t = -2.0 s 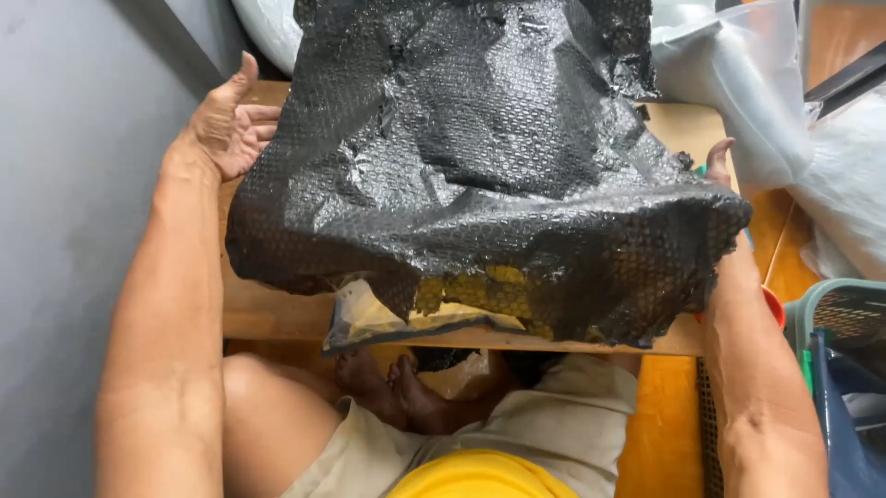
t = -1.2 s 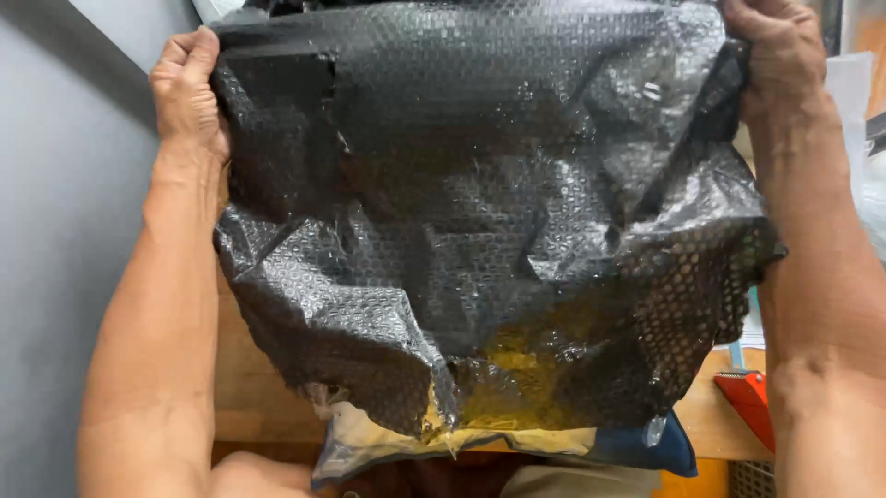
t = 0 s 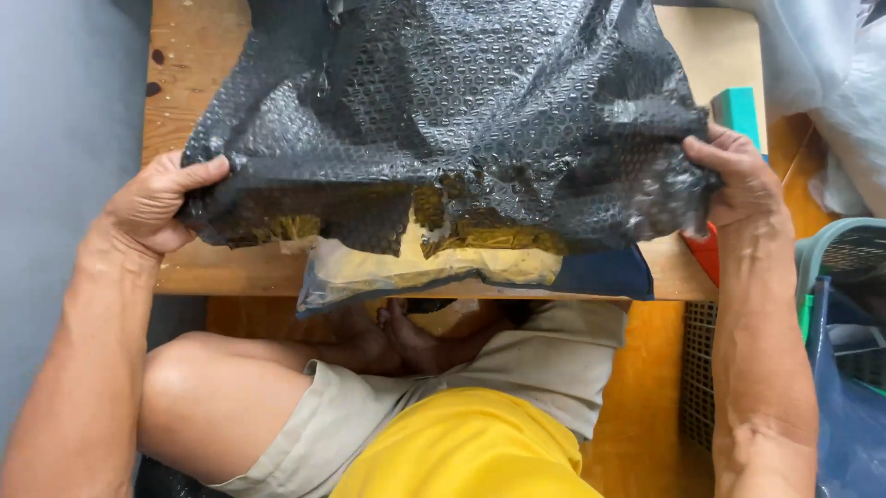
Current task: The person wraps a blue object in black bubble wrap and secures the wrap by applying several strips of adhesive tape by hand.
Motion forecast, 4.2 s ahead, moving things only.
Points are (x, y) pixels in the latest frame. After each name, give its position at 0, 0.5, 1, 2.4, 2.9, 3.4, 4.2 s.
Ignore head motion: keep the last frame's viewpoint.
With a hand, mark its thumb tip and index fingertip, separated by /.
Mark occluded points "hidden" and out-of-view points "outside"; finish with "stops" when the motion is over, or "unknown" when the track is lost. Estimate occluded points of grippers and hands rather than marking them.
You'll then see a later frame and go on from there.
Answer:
black bubble wrap sheet: (464, 97) (449, 77) (435, 72) (456, 85) (464, 82) (477, 74) (475, 106)
left hand: (218, 165)/(228, 167) (238, 204)/(254, 174) (233, 188)/(234, 169) (260, 67)/(272, 73) (286, 54)/(286, 49) outside outside/(311, 21)
right hand: (690, 147)/(678, 125) (689, 120)/(679, 127) (476, 172)/(476, 146) (680, 17)/(660, 33) (635, 66)/(631, 70) outside (646, 24)/(645, 32)

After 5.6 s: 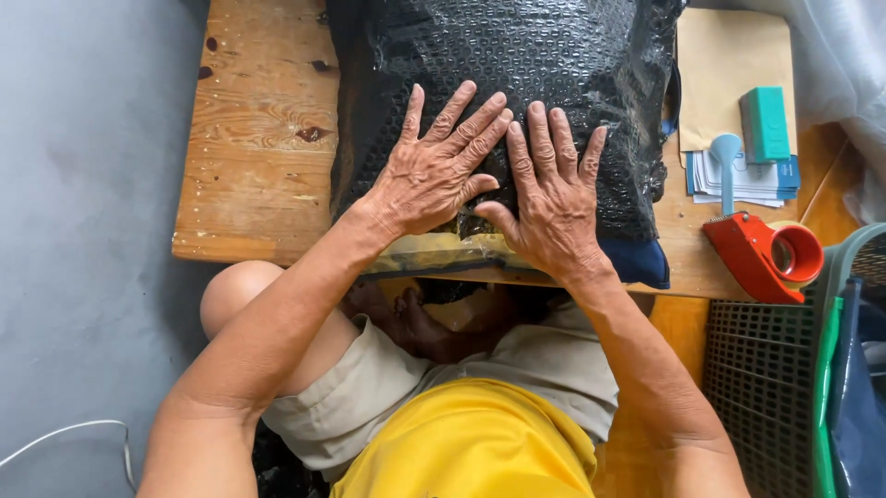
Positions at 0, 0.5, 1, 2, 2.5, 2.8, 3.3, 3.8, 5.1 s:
left hand: (500, 185)/(507, 116) (504, 224)/(502, 116) (300, 139)/(277, 92) (345, 221)/(344, 237) (348, 190)/(284, 144) (431, 182)/(409, 128) (416, 179)/(372, 117) (343, 158)/(348, 172) (401, 169)/(369, 116)
right hand: (473, 203)/(510, 125) (459, 255)/(498, 126) (423, 201)/(422, 131) (348, 306)/(335, 269) (546, 170)/(592, 108) (594, 171)/(631, 142) (634, 191)/(637, 194) (574, 155)/(583, 105) (519, 135)/(562, 70)

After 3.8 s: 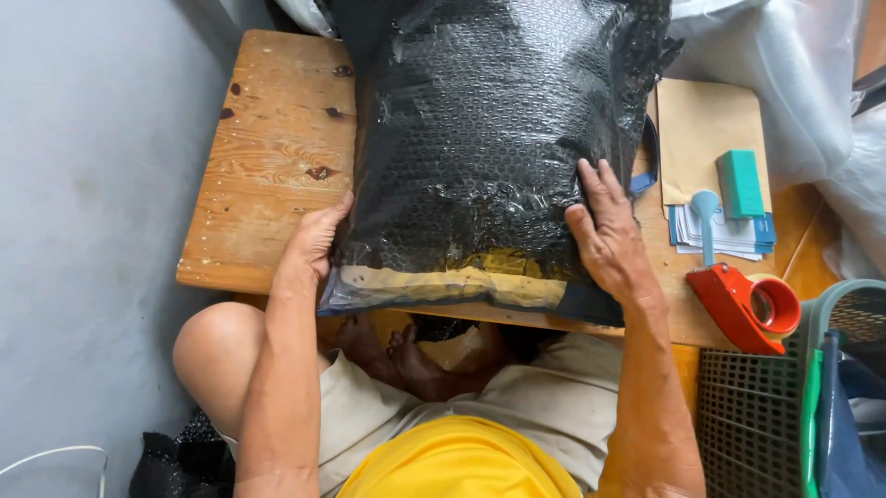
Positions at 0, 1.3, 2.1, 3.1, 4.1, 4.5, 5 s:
black bubble wrap sheet: (491, 125) (503, 130) (493, 132) (486, 141) (494, 146) (583, 216) (583, 216)
left hand: (351, 194)/(354, 206) (407, 210)/(380, 159) (448, 267)/(434, 188) (457, 290)/(402, 190) (389, 266)/(350, 221) (468, 296)/(441, 242) (568, 327)/(552, 240)
right hand: (570, 207)/(579, 161) (520, 185)/(562, 129) (441, 261)/(479, 165) (473, 276)/(512, 190) (532, 268)/(541, 206) (563, 282)/(615, 222) (706, 321)/(760, 326)

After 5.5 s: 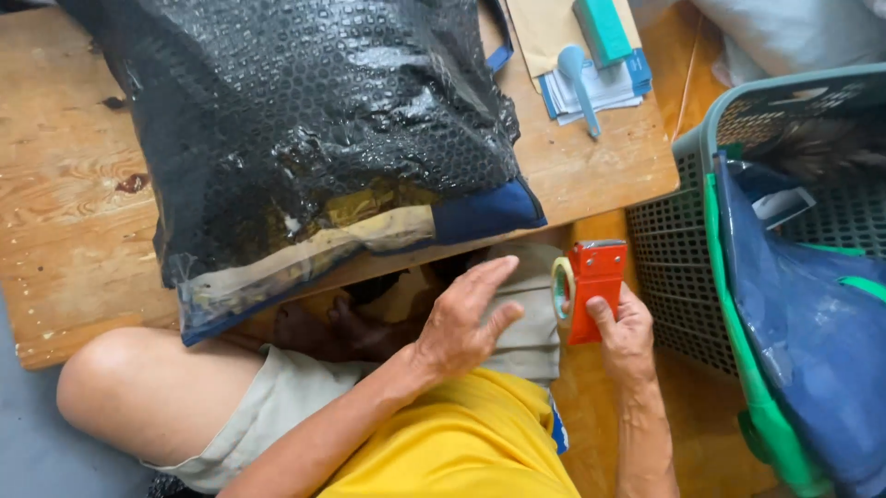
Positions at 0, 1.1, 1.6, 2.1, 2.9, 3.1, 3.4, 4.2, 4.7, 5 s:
red tape dispenser: (591, 288) (481, 342) (477, 342) (476, 338) (476, 340) (473, 340) (483, 340) (623, 228) (629, 148) (630, 162)
strip of clear adhesive tape: hidden hidden (450, 294) (449, 292) (448, 290) (451, 290) (452, 289) (456, 286) (452, 258) (443, 270)
left hand: (522, 311)/(515, 260) (460, 297)/(458, 285) (444, 282)/(440, 262) (455, 296)/(455, 271) (441, 277)/(438, 252) (448, 280)/(445, 253) (483, 321)/(488, 298) (472, 309)/(449, 238) (362, 246)/(417, 203) (382, 276)/(425, 218)
right hand: (585, 294)/(582, 294) (467, 375)/(487, 354) (464, 372)/(484, 354) (456, 371)/(476, 355) (461, 373)/(480, 351) (457, 371)/(475, 349) (460, 362)/(475, 350) (591, 243)/(632, 243) (601, 165)/(658, 133) (461, 287)/(466, 263)

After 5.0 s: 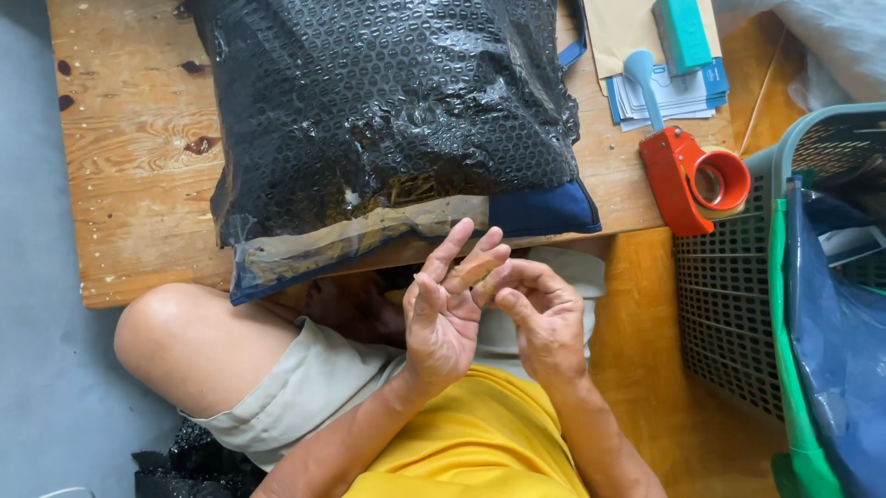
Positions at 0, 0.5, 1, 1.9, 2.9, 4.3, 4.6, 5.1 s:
strip of clear adhesive tape: (478, 274) (475, 286) (481, 319) (473, 234) hidden hidden hidden hidden
left hand: (418, 275)/(464, 220) (431, 325)/(461, 237) (498, 371)/(454, 291) (419, 173)/(436, 154) (411, 172)/(438, 147) (436, 194)/(447, 134) (447, 219)/(451, 138) (452, 185)/(447, 134)
right hand: (494, 293)/(500, 268) (499, 284)/(499, 281) (505, 342)/(510, 334) (497, 228)/(494, 217) (457, 185)/(451, 183) (453, 155)/(535, 78) (438, 161)/(540, 83) (431, 222)/(530, 128)

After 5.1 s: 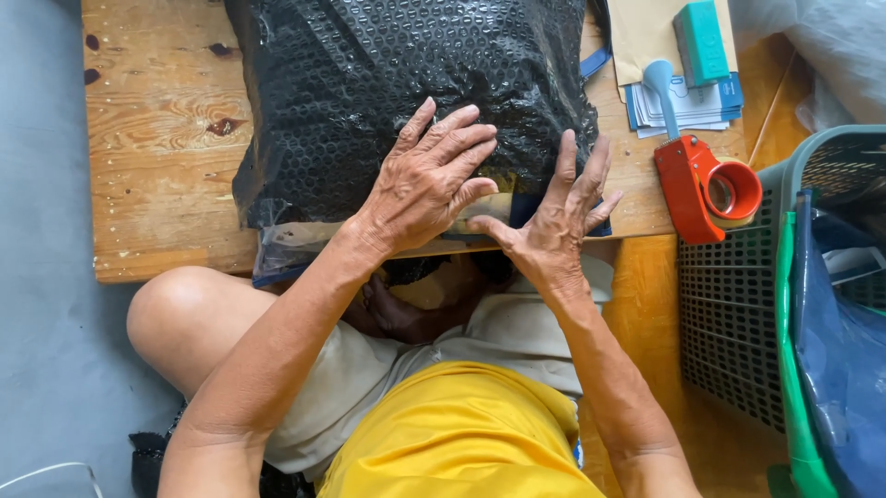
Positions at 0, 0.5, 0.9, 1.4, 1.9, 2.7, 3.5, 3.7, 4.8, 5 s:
red tape dispenser: (705, 188) (705, 188) (705, 188) (705, 188) (705, 188) (705, 188) (706, 178) (708, 189) (527, 354) (526, 350)
left hand: (495, 189)/(492, 140) (480, 181)/(494, 142) (487, 177)/(494, 142) (488, 176)/(496, 143) (486, 176)/(495, 144) (466, 186)/(494, 147) (529, 249)/(552, 171) (532, 261)/(564, 191) (518, 295)/(513, 284) (507, 299)/(499, 281)
right hand: (463, 225)/(570, 139) (488, 226)/(592, 153) (529, 160)/(579, 120) (500, 214)/(589, 152) (484, 192)/(571, 137) (482, 186)/(578, 124) (658, 191)/(710, 190) (669, 205)/(713, 211) (526, 370)/(530, 366) (508, 385)/(528, 368)

